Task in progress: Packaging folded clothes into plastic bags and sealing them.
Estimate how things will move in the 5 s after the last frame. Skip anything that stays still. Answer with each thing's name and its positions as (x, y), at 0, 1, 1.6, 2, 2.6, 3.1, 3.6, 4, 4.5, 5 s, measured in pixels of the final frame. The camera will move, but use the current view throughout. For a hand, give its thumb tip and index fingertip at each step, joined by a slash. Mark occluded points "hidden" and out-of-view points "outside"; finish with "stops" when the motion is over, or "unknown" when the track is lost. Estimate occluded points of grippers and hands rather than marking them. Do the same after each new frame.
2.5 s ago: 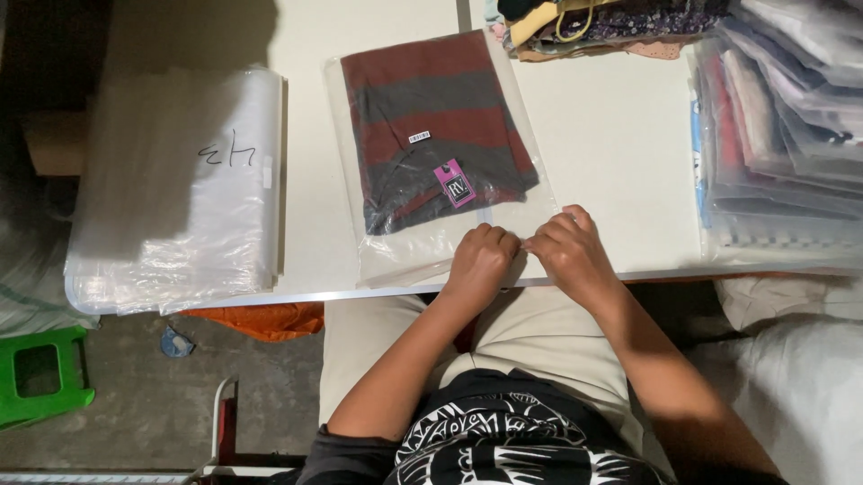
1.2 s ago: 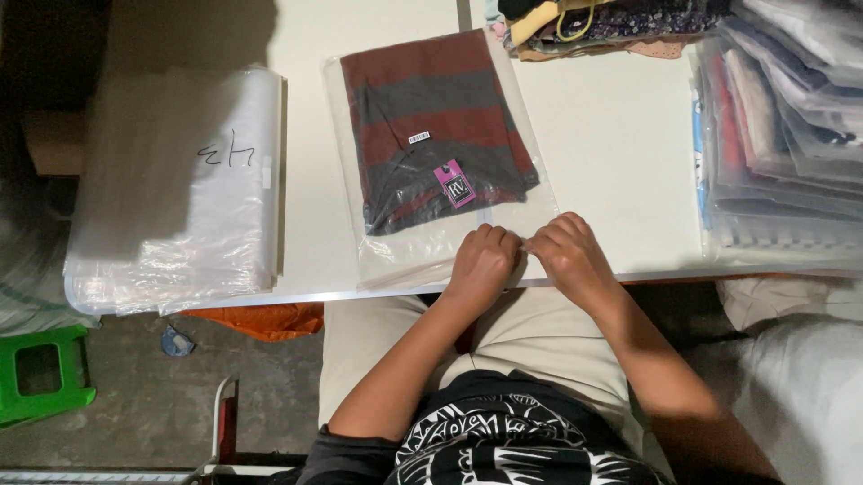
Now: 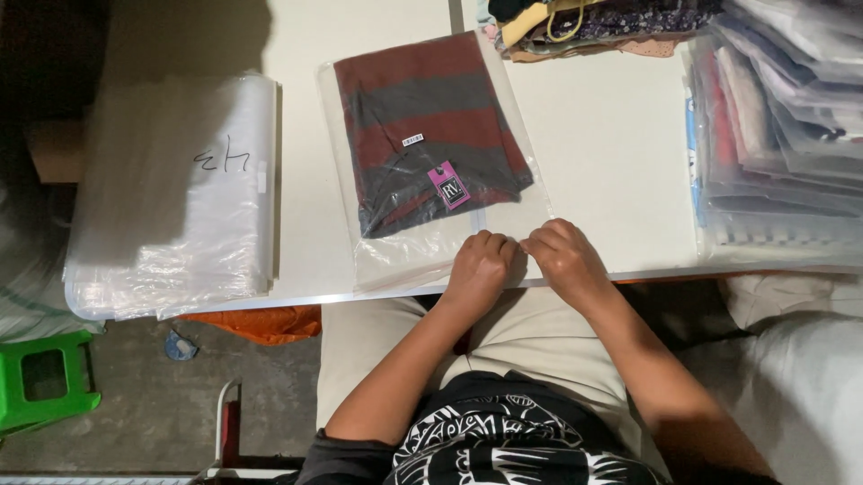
left hand: (505, 261)/(511, 247) (504, 263)/(511, 249) (507, 263)/(510, 253) (508, 262)/(508, 256) (508, 262)/(508, 255) (478, 265)/(482, 253) (486, 258)/(486, 253) (486, 259)/(487, 254) (470, 259)/(470, 254) (472, 259)/(470, 257)
right hand: (533, 251)/(525, 243) (534, 254)/(523, 244) (533, 253)/(524, 249) (547, 251)/(538, 249) (568, 247)/(560, 242) (557, 242)/(555, 235) (517, 250)/(503, 249) (513, 252)/(504, 251) (497, 257)/(491, 245) (498, 253)/(491, 254)

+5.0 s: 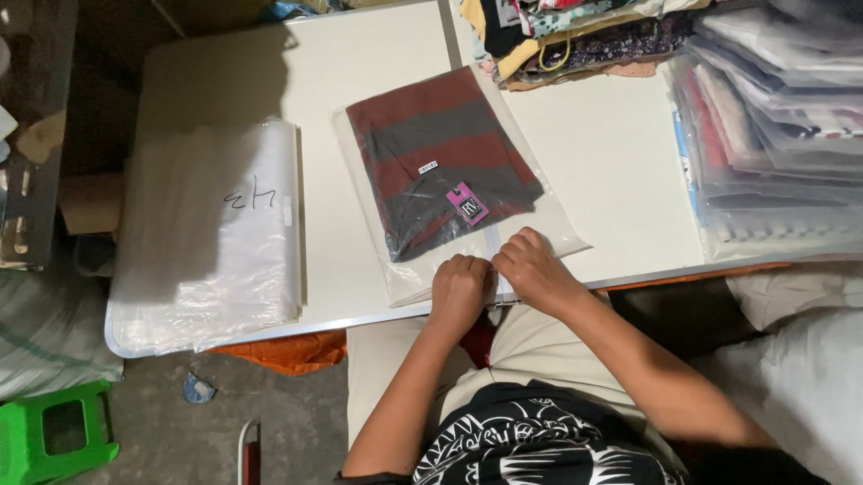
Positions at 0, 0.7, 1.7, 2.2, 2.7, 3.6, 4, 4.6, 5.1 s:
left hand: (485, 275)/(483, 273) (476, 277)/(475, 272) (474, 279)/(477, 270) (479, 281)/(478, 275) (469, 282)/(468, 276) (466, 283)/(462, 280) (456, 287)/(451, 287) stops
right hand: (510, 267)/(503, 268) (501, 269)/(493, 269) (502, 270)/(492, 266) (502, 271)/(491, 269) (502, 271)/(494, 268) (488, 275)/(480, 277) (468, 281)/(463, 280) (475, 273)/(467, 272) (467, 278)/(458, 278)

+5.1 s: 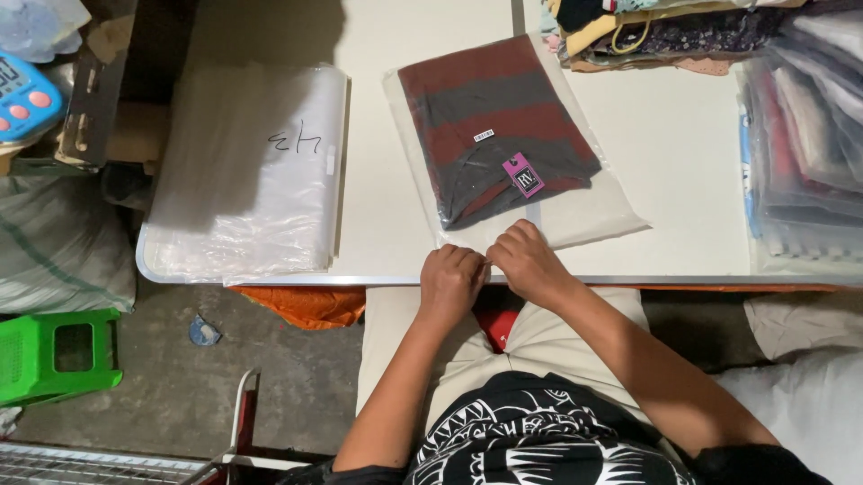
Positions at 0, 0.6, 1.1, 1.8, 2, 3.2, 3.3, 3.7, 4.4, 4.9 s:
red and gray striped shirt in clear bag: (503, 143) (508, 142) (508, 141) (508, 143) (508, 143) (507, 144) (510, 147) (513, 177) (424, 51) (334, 3)
left hand: (484, 268)/(480, 264) (474, 274)/(469, 268) (464, 276)/(460, 269) (461, 278)/(453, 275) (461, 278)/(454, 279) (453, 296)/(450, 294) (460, 301)/(457, 301) (453, 195)/(445, 195) (303, 64)/(307, 79) (242, 53)/(226, 47)
right hand: (502, 260)/(493, 259) (490, 265)/(484, 263) (497, 264)/(488, 263) (496, 266)/(490, 265) (496, 267)/(490, 265) (629, 242)/(635, 237) (646, 240)/(657, 239) (608, 264)/(631, 268) (570, 71)/(579, 43) (446, 100)/(445, 72)

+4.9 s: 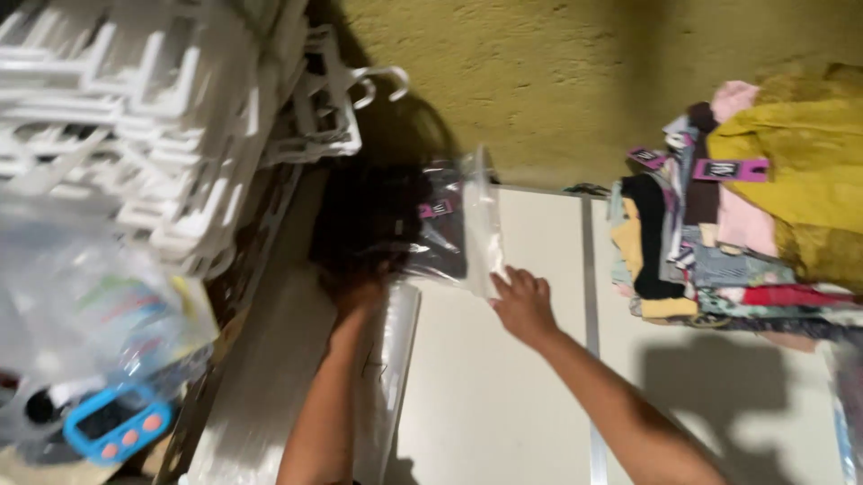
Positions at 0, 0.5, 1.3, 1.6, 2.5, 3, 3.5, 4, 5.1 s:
red and gray striped shirt in clear bag: (405, 222) (389, 236) stops
mustard yellow patterned garment: (802, 168) (802, 168) (759, 212) (775, 196) (713, 481) (562, 425) (544, 412) (550, 422) (566, 455)
left hand: (307, 233)/(292, 223) (403, 317)/(391, 285) (507, 432)/(496, 397) (513, 431)/(502, 395) outside/(559, 423) (496, 436)/(504, 428) (487, 417)/(496, 411) (517, 467)/(511, 474) outside/(484, 481)
right hand: (493, 300)/(495, 271) (604, 298)/(600, 283) outside outside (735, 379)/(730, 345) (561, 363)/(565, 340) (632, 446)/(649, 425) (600, 423)/(614, 416) (637, 445)/(658, 424)

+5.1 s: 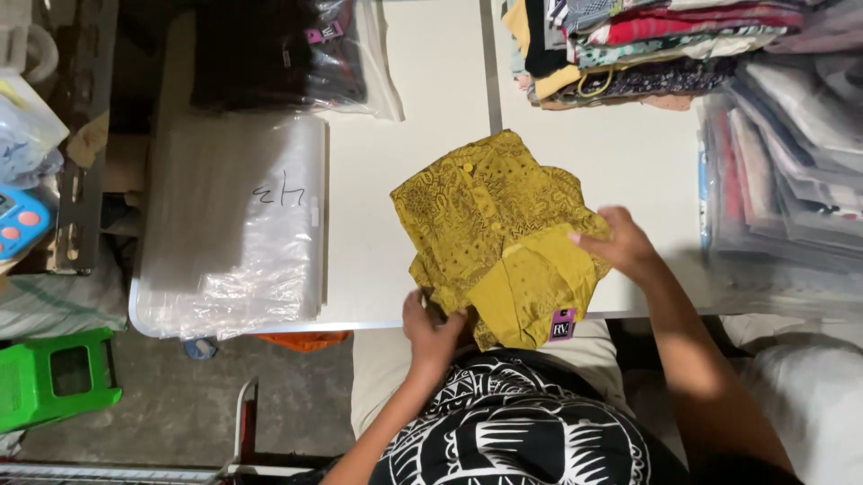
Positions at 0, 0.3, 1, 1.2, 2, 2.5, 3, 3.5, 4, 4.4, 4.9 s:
mustard yellow patterned garment: (502, 240) (502, 242) (539, 231) (526, 226) (540, 226) stops
clear plastic bag marked 43: (237, 218) (237, 218) (237, 218) (237, 218) (387, 223) (382, 225) (406, 219) (561, 208) (532, 229) (578, 208) (554, 147)
left hand: (462, 307)/(438, 289) (455, 262)/(453, 263) (528, 298)/(529, 289) (404, 272)/(390, 267) (418, 281)/(419, 257) (361, 247)/(341, 227) (345, 244)/(342, 216) (359, 230)/(352, 211) (427, 198)/(418, 183) (518, 291)/(528, 257) (392, 237)/(400, 216)
right hand: (572, 233)/(592, 216) (535, 194)/(544, 191) (542, 185)/(551, 162) (531, 191)/(544, 152) (394, 221)/(415, 207) (437, 211)/(438, 216) (513, 212)/(509, 214) (719, 242)/(712, 252) (635, 286)/(642, 277) (523, 196)/(527, 159) (662, 140)/(644, 112)

